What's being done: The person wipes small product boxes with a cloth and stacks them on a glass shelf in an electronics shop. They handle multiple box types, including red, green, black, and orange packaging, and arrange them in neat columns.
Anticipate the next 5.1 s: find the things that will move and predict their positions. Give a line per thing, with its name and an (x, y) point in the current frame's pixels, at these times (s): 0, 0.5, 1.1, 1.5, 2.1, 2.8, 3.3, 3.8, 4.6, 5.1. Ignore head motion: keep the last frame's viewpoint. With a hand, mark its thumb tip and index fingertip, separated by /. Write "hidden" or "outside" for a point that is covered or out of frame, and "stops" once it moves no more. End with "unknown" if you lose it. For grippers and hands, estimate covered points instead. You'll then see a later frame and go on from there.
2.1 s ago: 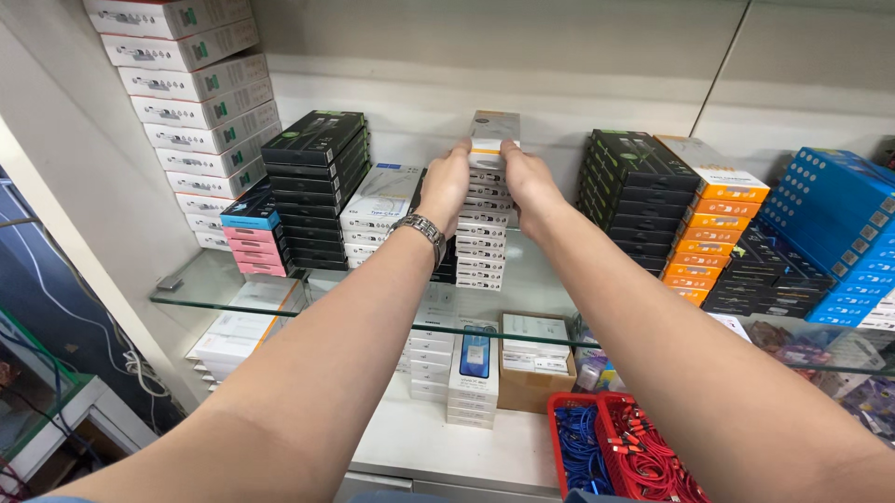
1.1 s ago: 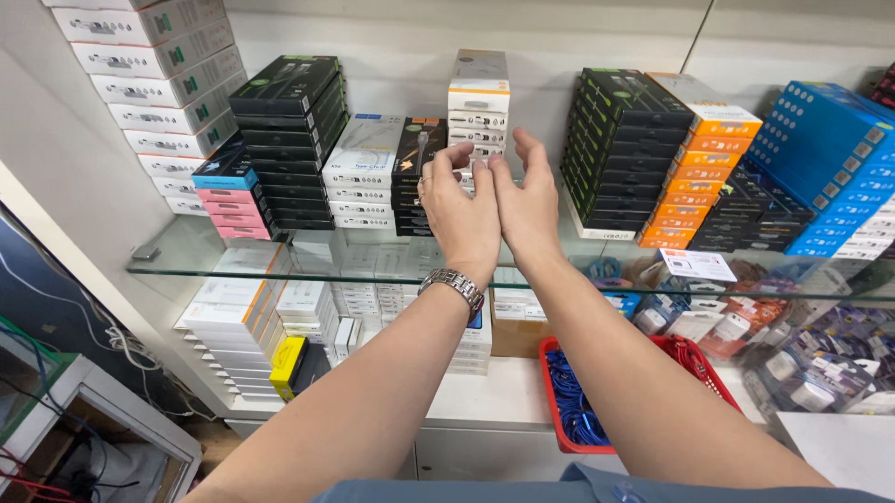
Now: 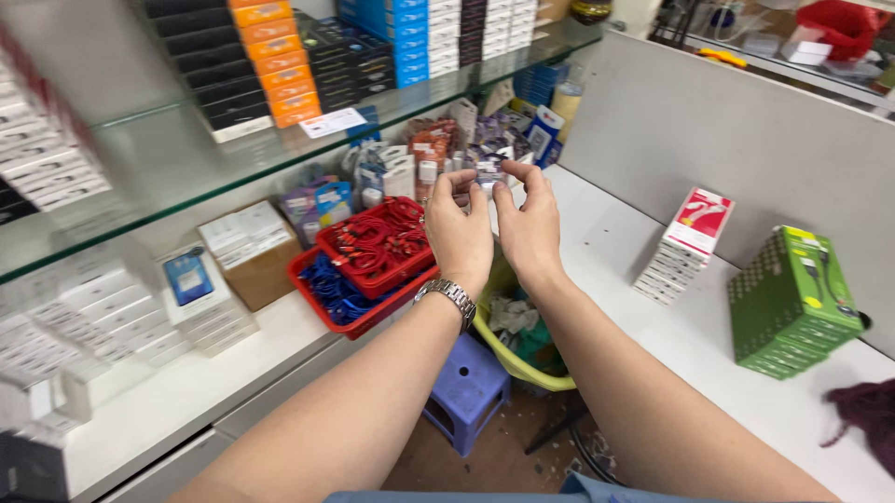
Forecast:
stack of red-and-white cable boxes: (685, 245) (685, 245) (697, 246) (701, 246) (682, 226) (514, 214) (326, 265) (159, 180) (120, 107) (83, 76)
left hand: (476, 185)/(472, 180) (663, 208)/(652, 207) (682, 231)/(688, 237) (688, 227)/(689, 250) (674, 212)/(673, 234) (485, 206)/(513, 214) (267, 259)/(339, 242) (81, 168)/(191, 156) (52, 72)/(113, 121) (93, 121)/(124, 119)
right hand: (500, 184)/(508, 168) (727, 229)/(742, 224) (716, 251)/(696, 255) (738, 249)/(697, 257) (726, 225)/(681, 236) (556, 200)/(505, 223) (360, 238)/(320, 261) (191, 137)/(161, 175) (125, 50)/(127, 110) (90, 41)/(63, 92)

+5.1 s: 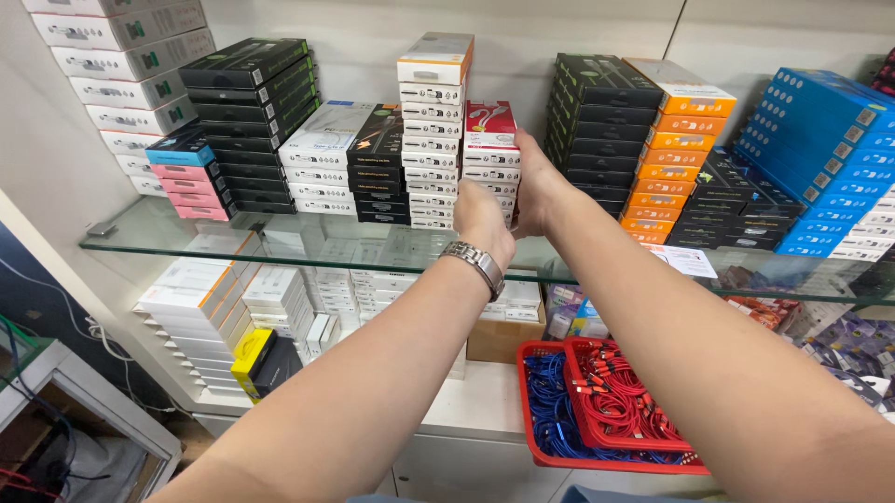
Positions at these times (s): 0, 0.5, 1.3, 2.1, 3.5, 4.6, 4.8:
stack of red-and-white cable boxes: (491, 156) (491, 160) (485, 186) stops
pair of white boxes with orange stripe: (435, 66) (435, 66) (442, 52) (497, 90) (493, 101) stops
left hand: (468, 183)/(485, 184) (478, 192)/(480, 184) (419, 30)/(415, 61) (475, 67)/(451, 31) (557, 185)/(550, 176) (550, 168)/(551, 188) (543, 162)/(547, 186)
right hand: (511, 127)/(464, 156) (518, 130)/(474, 161) (473, 45)/(452, 64) (519, 95)/(521, 95) (615, 203)/(600, 208) (603, 223)/(596, 224) (619, 199)/(619, 205)

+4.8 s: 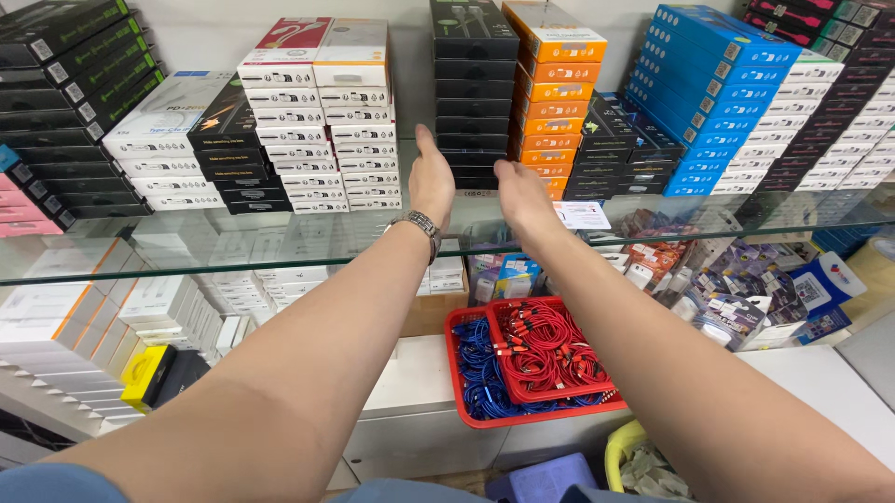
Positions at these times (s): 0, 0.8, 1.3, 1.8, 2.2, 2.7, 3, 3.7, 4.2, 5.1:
stack of black cable boxes: (473, 98) (478, 128) (507, 211) (796, 442) outside outside outside outside outside outside
left hand: (419, 129)/(436, 155) (428, 143)/(450, 156) (445, 239)/(475, 235) (679, 453)/(652, 384) outside outside outside outside outside unknown
right hand: (501, 163)/(508, 169) (532, 136)/(485, 175) (576, 234)/(508, 258) (879, 499)/(717, 436) outside outside outside outside unknown

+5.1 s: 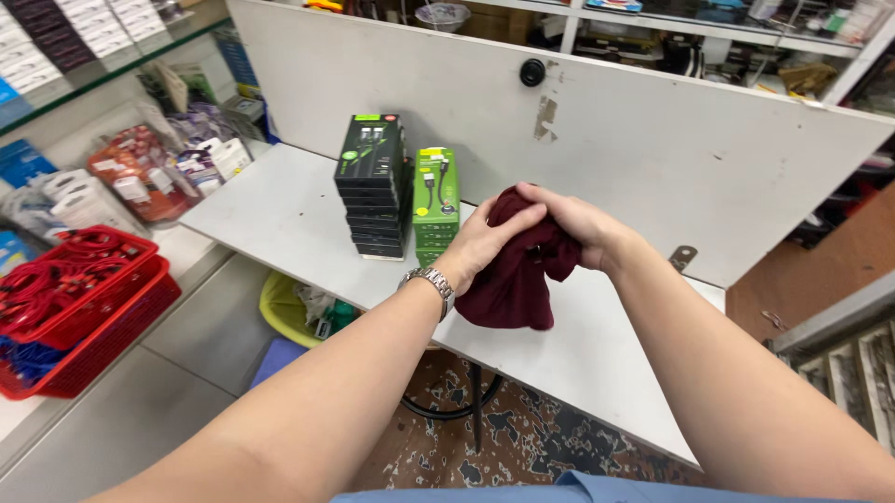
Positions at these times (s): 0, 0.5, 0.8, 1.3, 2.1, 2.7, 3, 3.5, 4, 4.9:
maroon cloth: (517, 268) (324, 244) (164, 263) outside outside outside outside outside outside outside
left hand: (534, 211)/(515, 200) (276, 207)/(283, 201) (61, 214)/(103, 217) outside outside outside outside outside outside outside
right hand: (526, 188)/(513, 219) (332, 215)/(347, 187) (44, 301)/(119, 202) outside outside outside outside outside outside outside

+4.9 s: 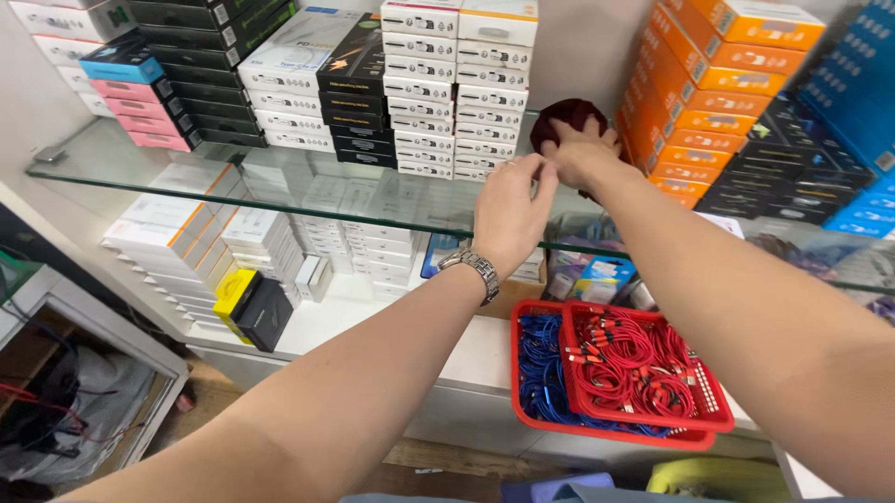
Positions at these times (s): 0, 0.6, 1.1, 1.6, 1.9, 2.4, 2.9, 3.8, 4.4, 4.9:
maroon cloth: (571, 130) (585, 175) (378, 214) (454, 232) (550, 151) (551, 127) (563, 157) (563, 157) (567, 117) (737, 246)
small white card: (720, 225) (720, 225) (720, 225) (720, 225) (720, 225) (720, 225) (692, 262) hidden hidden hidden
left hand: (551, 166)/(544, 173) (522, 151)/(523, 166) (333, 207)/(338, 205) (403, 196)/(408, 192) (545, 176)/(546, 166) (564, 159)/(559, 141) (661, 247)/(667, 250) (541, 211)/(545, 214) (565, 141)/(561, 135) (726, 193)/(714, 203)
right hand: (545, 144)/(553, 118) (536, 201)/(549, 162) (363, 249)/(361, 195) (469, 249)/(463, 211) (531, 191)/(540, 152) (547, 143)/(553, 111) (716, 286)/(710, 263) (581, 184)/(585, 181) (536, 157)/(546, 114) (694, 268)/(710, 238)

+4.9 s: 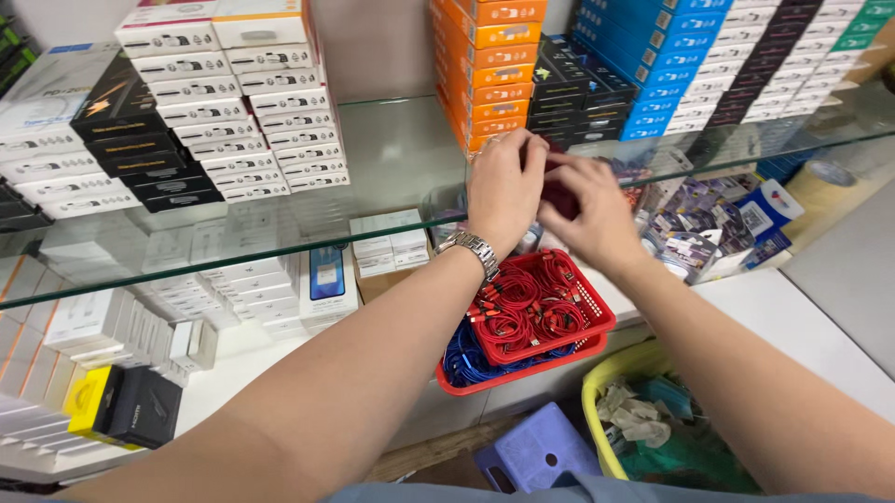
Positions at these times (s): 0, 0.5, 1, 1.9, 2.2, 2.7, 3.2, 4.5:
maroon cloth: (559, 182) (450, 172) (402, 99) (388, 179) (245, 208) (281, 245) (618, 402) outside
left hand: (540, 139)/(537, 150) (405, 150)/(413, 151) (392, 133)/(374, 117) (302, 171)/(306, 162) (211, 208)/(216, 199) (295, 260)/(282, 238) (577, 306)/(546, 286) outside
right hand: (540, 210)/(545, 181) (429, 221)/(427, 179) (373, 126)/(383, 89) (370, 216)/(367, 175) (257, 278)/(234, 226) (319, 304)/(300, 270) (606, 365)/(607, 313) outside

